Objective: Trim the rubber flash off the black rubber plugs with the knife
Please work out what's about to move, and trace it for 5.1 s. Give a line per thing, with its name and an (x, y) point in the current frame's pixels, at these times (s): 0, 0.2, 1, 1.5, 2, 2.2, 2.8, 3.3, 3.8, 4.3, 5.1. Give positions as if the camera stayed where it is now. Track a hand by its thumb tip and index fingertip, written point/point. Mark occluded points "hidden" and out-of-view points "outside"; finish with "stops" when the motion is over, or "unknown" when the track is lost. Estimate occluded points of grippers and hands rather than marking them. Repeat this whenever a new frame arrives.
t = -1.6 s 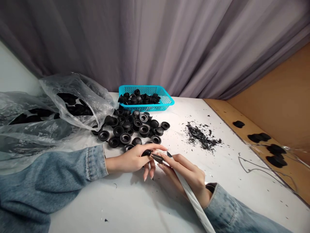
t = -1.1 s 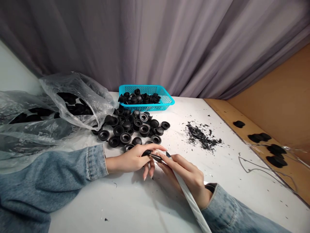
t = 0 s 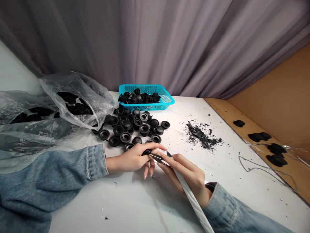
knife with long white-wrapped handle: (189, 194) (188, 194) (196, 175) (182, 165) (191, 192) (181, 182) (191, 173) (187, 160) (219, 140) (202, 143) (195, 151)
small metal snips with pink handles: (159, 159) (158, 159) (172, 142) (169, 144) (170, 145) hidden hidden hidden hidden hidden hidden
black ribbed rubber plug: (147, 153) (147, 153) (148, 152) (148, 152) (151, 154) (150, 149) (150, 146) (149, 145) (151, 149) (151, 149) (152, 155)
left hand: (158, 155)/(167, 150) (157, 157)/(167, 152) (164, 161)/(163, 145) (161, 163)/(163, 139) (163, 163)/(164, 133) (159, 159)/(162, 126) (162, 160)/(150, 148) (158, 151)/(153, 153) (159, 159)/(150, 156) (158, 158)/(150, 155) (160, 161)/(153, 160)
right hand: (165, 164)/(159, 153) (164, 165)/(159, 153) (173, 147)/(170, 140) (167, 145)/(166, 139) (164, 154)/(157, 153) (154, 146)/(156, 156) (156, 140)/(163, 160) (154, 136)/(159, 154) (167, 132)/(172, 135) (160, 145)/(167, 154) (160, 151)/(161, 158)

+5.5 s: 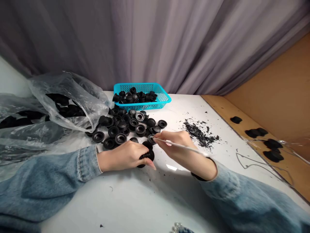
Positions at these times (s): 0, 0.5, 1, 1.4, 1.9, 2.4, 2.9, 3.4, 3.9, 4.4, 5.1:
knife with long white-wrapped handle: (182, 146) (204, 147) (203, 139) (201, 142) (190, 136) (190, 133) (176, 127) (183, 131) (180, 135) (179, 136) (183, 149)
black ribbed rubber plug: (148, 155) (147, 156) (146, 153) (146, 153) (145, 149) (147, 148) (147, 146) (147, 149) (146, 152) stops
left hand: (156, 169)/(148, 162) (154, 165)/(150, 159) (155, 164)/(150, 157) (159, 167)/(153, 154) (158, 162)/(142, 146) (157, 161)/(139, 148) (153, 150)/(143, 151) (154, 156)/(138, 160) (155, 158)/(138, 161) (155, 158)/(138, 162) (154, 153)/(137, 160)
right hand: (156, 137)/(160, 147) (156, 151)/(175, 162) (158, 148)/(174, 157) (156, 149)/(173, 158) (153, 147)/(167, 156) (153, 145)/(171, 152) (156, 139)/(161, 141) (154, 142)/(168, 146) (151, 146)/(161, 152) (151, 146)/(157, 152) (150, 147)/(146, 148)

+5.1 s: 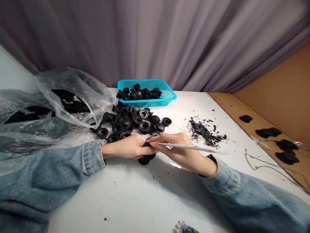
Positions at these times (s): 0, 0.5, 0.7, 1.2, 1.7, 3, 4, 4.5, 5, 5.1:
knife with long white-wrapped handle: (189, 148) (191, 135) (188, 133) (194, 131) (187, 138) (192, 129) (202, 129) (201, 132) stops
left hand: (158, 150)/(140, 157) (159, 154)/(142, 157) (158, 154)/(143, 157) (156, 155)/(140, 159) (157, 157)/(136, 163) (157, 160)/(143, 162) (152, 155)/(145, 156) (151, 154)/(147, 158) (154, 155)/(146, 158) (154, 155)/(146, 158)
right hand: (154, 144)/(150, 145) (155, 137)/(160, 144) (154, 139)/(165, 146) (155, 139)/(171, 147) (154, 146)/(164, 153) (157, 140)/(167, 147) (160, 141)/(179, 149) (158, 142)/(175, 149) (158, 144)/(170, 151) (158, 142)/(172, 150)

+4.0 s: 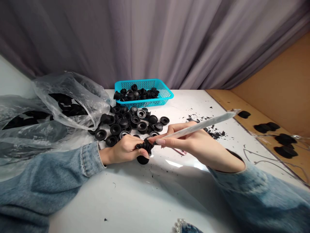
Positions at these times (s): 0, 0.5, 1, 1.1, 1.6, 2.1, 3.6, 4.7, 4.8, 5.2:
knife with long white-wrapped handle: (196, 127) (195, 130) (193, 132) (194, 131) (193, 129) (193, 129) (191, 129) (189, 144) (190, 144) (202, 153)
black ribbed rubber plug: (145, 148) (146, 148) (147, 149) (147, 149) (147, 151) (147, 151) (145, 146) (151, 150) (152, 146) (155, 145)
left hand: (149, 155)/(143, 157) (148, 154)/(145, 158) (151, 155)/(144, 158) (151, 155)/(144, 158) (152, 159)/(143, 159) (153, 160)/(142, 158) (153, 160)/(146, 148) (147, 147)/(153, 144) (146, 146)/(153, 141) (157, 158)/(153, 144)
right hand: (156, 140)/(175, 148) (154, 141)/(171, 148) (155, 143)/(167, 150) (154, 142)/(168, 149) (156, 145)/(170, 150) (155, 143)/(170, 150) (156, 141)/(166, 149) (160, 146)/(171, 153) (161, 145)/(171, 152) (165, 147)/(174, 158)

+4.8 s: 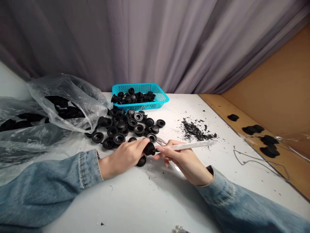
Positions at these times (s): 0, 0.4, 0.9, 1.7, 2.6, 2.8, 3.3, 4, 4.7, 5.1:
knife with long white-wrapped handle: (185, 146) (196, 154) (190, 154) (188, 151) (183, 147) (195, 152) (200, 157) (195, 154) (194, 168) (200, 157)
black ribbed rubber plug: (149, 149) (152, 148) (149, 154) (148, 160) (148, 155) (149, 157) (149, 159) (150, 160) (149, 158) (149, 156)
left hand: (143, 148)/(150, 143) (154, 160)/(150, 146) (157, 173)/(148, 154) (159, 175)/(143, 158) (156, 161)/(145, 163) (157, 162)/(147, 164) (158, 165)/(149, 166) (157, 163)/(148, 167) (155, 160)/(150, 165) (157, 162)/(151, 164)
right hand: (158, 147)/(168, 154) (162, 149)/(170, 160) (159, 152)/(170, 161) (156, 153)/(166, 162) (161, 149)/(168, 156) (162, 154)/(173, 162) (164, 159)/(175, 167) (160, 157)/(172, 164) (159, 157)/(157, 161) (163, 154)/(172, 163)

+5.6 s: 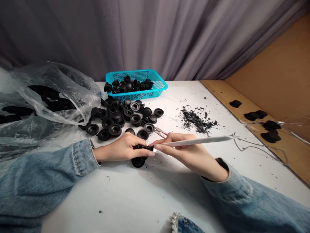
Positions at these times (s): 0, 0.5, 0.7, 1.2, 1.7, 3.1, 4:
knife with long white-wrapped handle: (195, 142) (193, 142) (193, 142) (195, 158) (196, 145) (196, 157) (198, 153)
right hand: (155, 146)/(167, 153) (156, 147)/(168, 154) (155, 147)/(165, 153) (156, 148)/(154, 151) (156, 148)/(165, 155) (157, 147)/(155, 151) (157, 148)/(162, 157)

